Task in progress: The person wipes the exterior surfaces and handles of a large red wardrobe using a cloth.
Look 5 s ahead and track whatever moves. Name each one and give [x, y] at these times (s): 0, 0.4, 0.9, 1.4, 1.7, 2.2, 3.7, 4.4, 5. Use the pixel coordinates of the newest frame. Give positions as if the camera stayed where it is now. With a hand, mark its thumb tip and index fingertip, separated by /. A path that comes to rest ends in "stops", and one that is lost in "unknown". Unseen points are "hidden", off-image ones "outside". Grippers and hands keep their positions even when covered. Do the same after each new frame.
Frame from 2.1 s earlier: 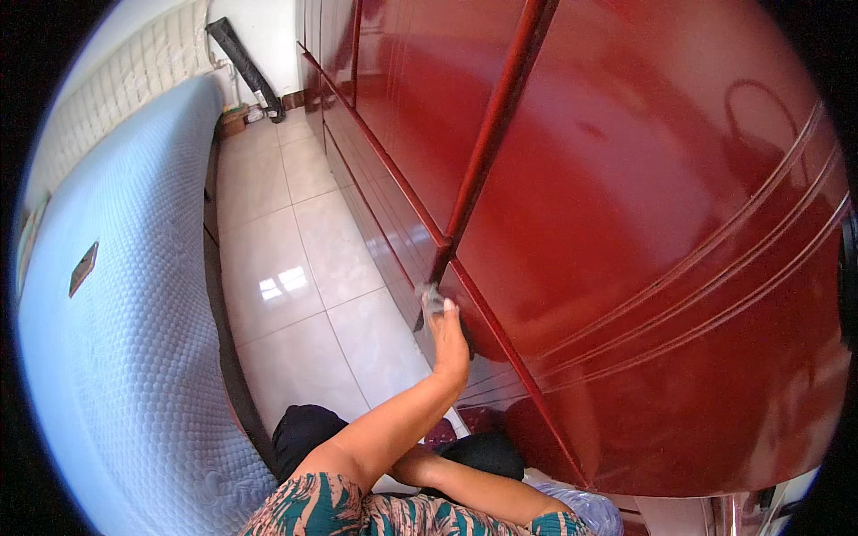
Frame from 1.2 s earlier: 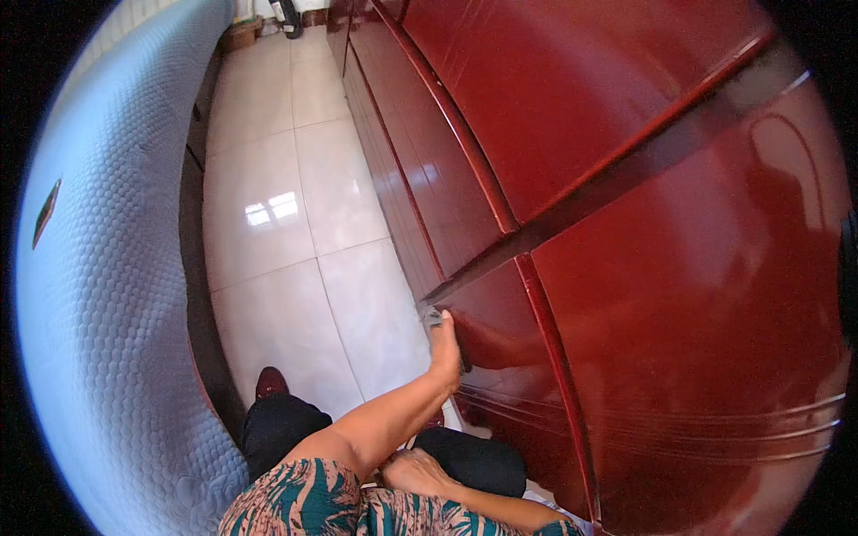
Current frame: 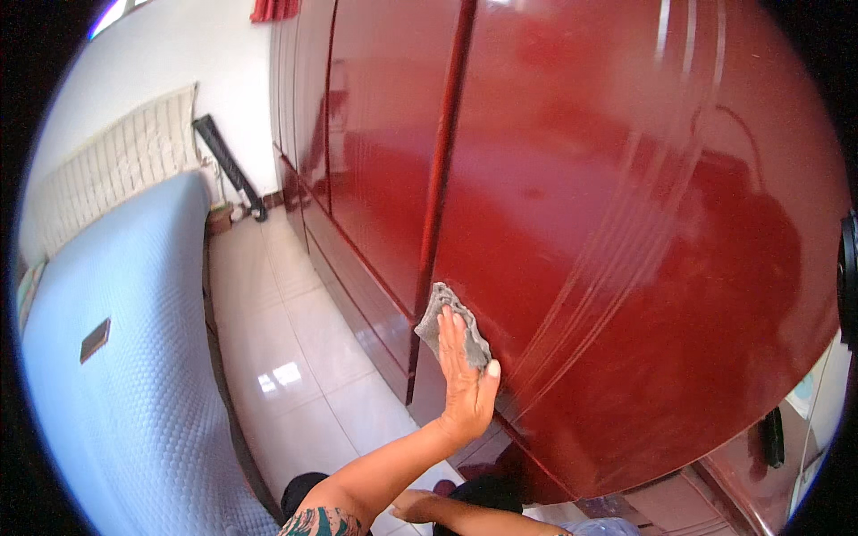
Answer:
gray cleaning cloth: [450, 326] [547, 120] [440, 318] [597, 266] [604, 345] [711, 281] [699, 381] [718, 121] [441, 315]
left hand: [497, 365]/[456, 317] [607, 211]/[581, 104] [489, 353]/[442, 305] [624, 361]/[650, 282] [621, 433]/[644, 361] [665, 387]/[760, 341] [674, 439]/[733, 424] [721, 227]/[759, 123] [461, 328]/[429, 297]
right hand: [389, 511]/[386, 503] [386, 500]/[385, 493] [375, 503]/[373, 496] [392, 499]/[389, 488] [389, 500]/[388, 487] [386, 502]/[386, 494] [383, 494]/[386, 491] [388, 497]/[389, 491] [390, 504]/[391, 500]

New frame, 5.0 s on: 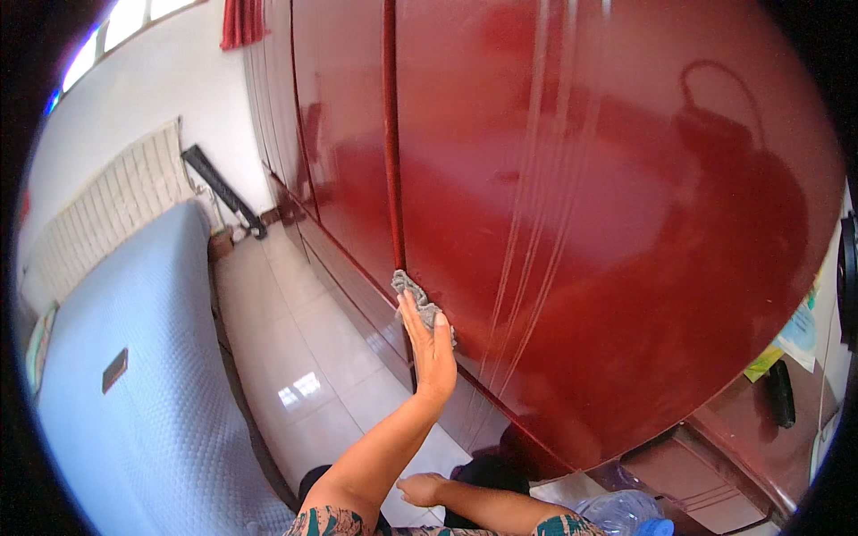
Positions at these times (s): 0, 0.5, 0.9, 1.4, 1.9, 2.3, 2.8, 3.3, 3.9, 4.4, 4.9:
gray cleaning cloth: [421, 304] [426, 350] [412, 337] [424, 391] [419, 433] [471, 379] [559, 464] [453, 372] [441, 404] [493, 444] [528, 462]
left hand: [440, 314]/[408, 289] [444, 364]/[418, 344] [426, 347]/[403, 333] [395, 386]/[418, 382] [387, 429]/[393, 422] [345, 419]/[356, 412] [347, 424]/[361, 417] [344, 424]/[356, 419] [349, 427]/[364, 421] outside/[333, 523] outside
right hand: [405, 497]/[406, 492] [402, 500]/[391, 489] [403, 503]/[396, 494] [411, 471]/[400, 458] [425, 429]/[420, 417] [464, 406]/[451, 386] [559, 489]/[541, 464] [456, 396]/[437, 374] [443, 424]/[436, 405] [498, 466]/[481, 450] [534, 478]/[514, 462]

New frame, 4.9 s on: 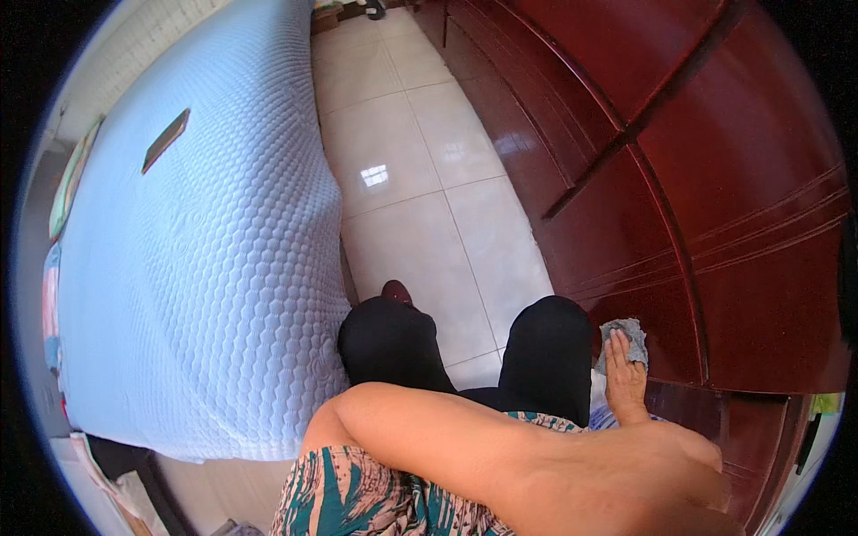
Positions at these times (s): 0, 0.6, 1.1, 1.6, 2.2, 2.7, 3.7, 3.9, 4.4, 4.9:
gray cleaning cloth: [623, 344] [615, 290] [628, 345] [655, 244] [636, 296] [671, 365] [663, 405] [618, 418] [637, 357] [631, 323]
left hand: outside outside/[727, 524] [481, 234]/[485, 269] [502, 276]/[497, 293] [504, 273]/[492, 283] [505, 275]/[496, 284] [493, 276]/[486, 274] [489, 275]/[484, 273] [484, 282]/[481, 277] [484, 287]/[482, 279]
right hand: [620, 364]/[613, 337] [611, 316]/[602, 289] [622, 370]/[619, 339] [641, 270]/[643, 233] [630, 323]/[629, 291] [659, 382]/[661, 350] [646, 425]/[669, 406] [625, 420]/[622, 419] [662, 375]/[654, 359] [659, 336]/[648, 319]

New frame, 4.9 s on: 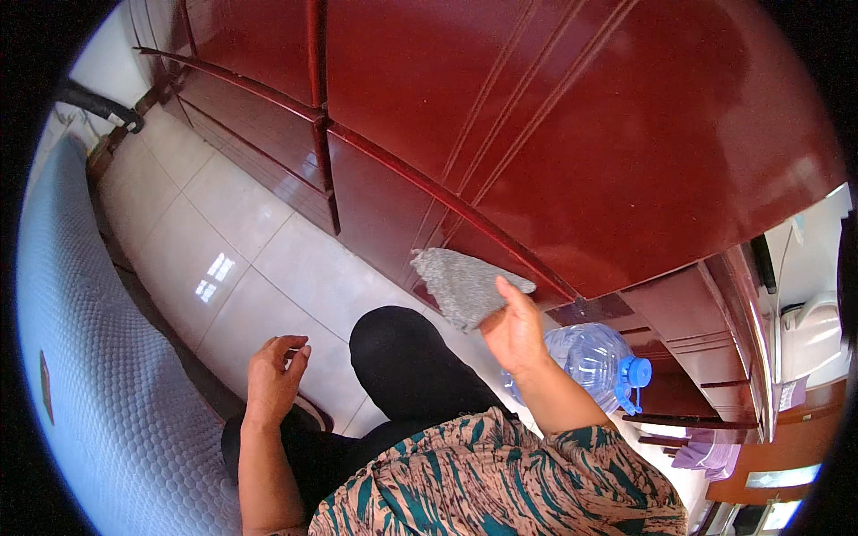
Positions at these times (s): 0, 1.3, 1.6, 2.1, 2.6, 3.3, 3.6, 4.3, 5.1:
gray cleaning cloth: [465, 285] [385, 277] [356, 254] [347, 156] [492, 317] [458, 247] [387, 210] [430, 292] [458, 232]
left hand: [305, 351]/[301, 343] [327, 352]/[320, 340] [342, 352]/[336, 342] [337, 345]/[329, 334] [327, 349]/[321, 336] [328, 357]/[321, 345] [332, 363]/[325, 349] [347, 363]/[336, 348] [332, 358]/[321, 342]
right hand: [503, 280]/[483, 268] [388, 267]/[390, 270] [362, 243]/[363, 252] [394, 156]/[363, 153] [520, 313]/[499, 308] [484, 287]/[464, 255] [415, 252]/[390, 228] [454, 322]/[435, 306] [500, 271]/[484, 233]

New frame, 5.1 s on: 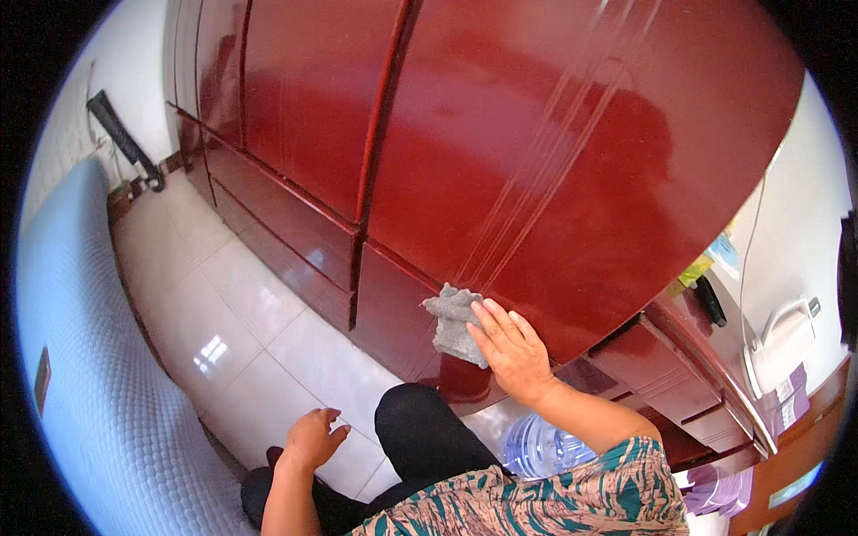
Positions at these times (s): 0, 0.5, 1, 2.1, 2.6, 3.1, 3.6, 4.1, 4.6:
gray cleaning cloth: [459, 323] [433, 377] [359, 393] [579, 259] [573, 240] [560, 231] [522, 334] [626, 235] [597, 208]
left hand: [348, 429]/[336, 417] [370, 419]/[378, 427] [417, 430]/[418, 415] [555, 242]/[579, 217] [559, 234]/[586, 215] [549, 241]/[576, 214] [525, 364]/[549, 346] [624, 285]/[652, 238] [618, 258]/[598, 179]
right hand: [491, 351]/[478, 323] [457, 366]/[440, 358] [392, 383]/[369, 387] [424, 404]/[414, 388] [420, 409]/[412, 399] [417, 409]/[410, 400] [406, 412]/[399, 398] [414, 409]/[407, 399] [418, 410]/[411, 401]

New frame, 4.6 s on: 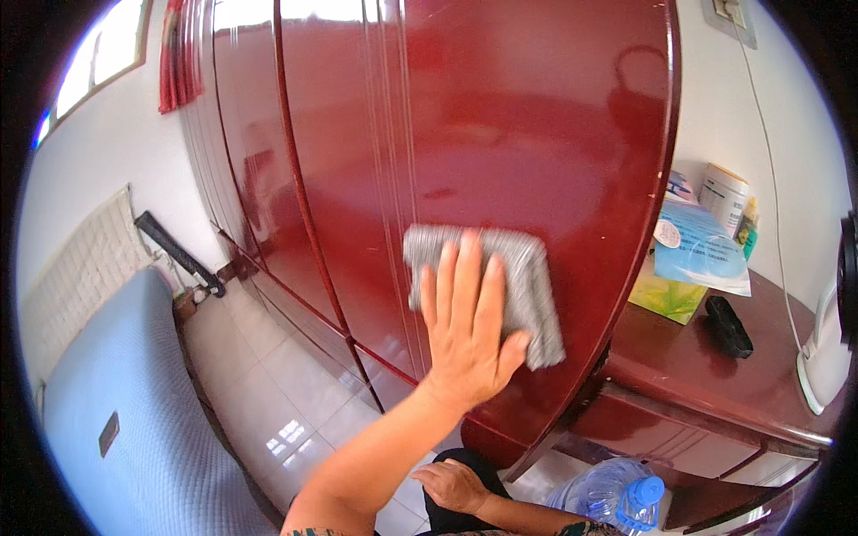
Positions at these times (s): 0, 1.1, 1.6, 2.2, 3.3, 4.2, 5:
gray cleaning cloth: [485, 288] [400, 282] [378, 329] [392, 173] [416, 350] [384, 371] [402, 401]
left hand: [530, 334]/[482, 256] [446, 302]/[379, 252] [385, 329]/[356, 323] [453, 207]/[397, 123] [459, 365]/[404, 328] [384, 372]/[373, 366] [390, 393]/[399, 398]

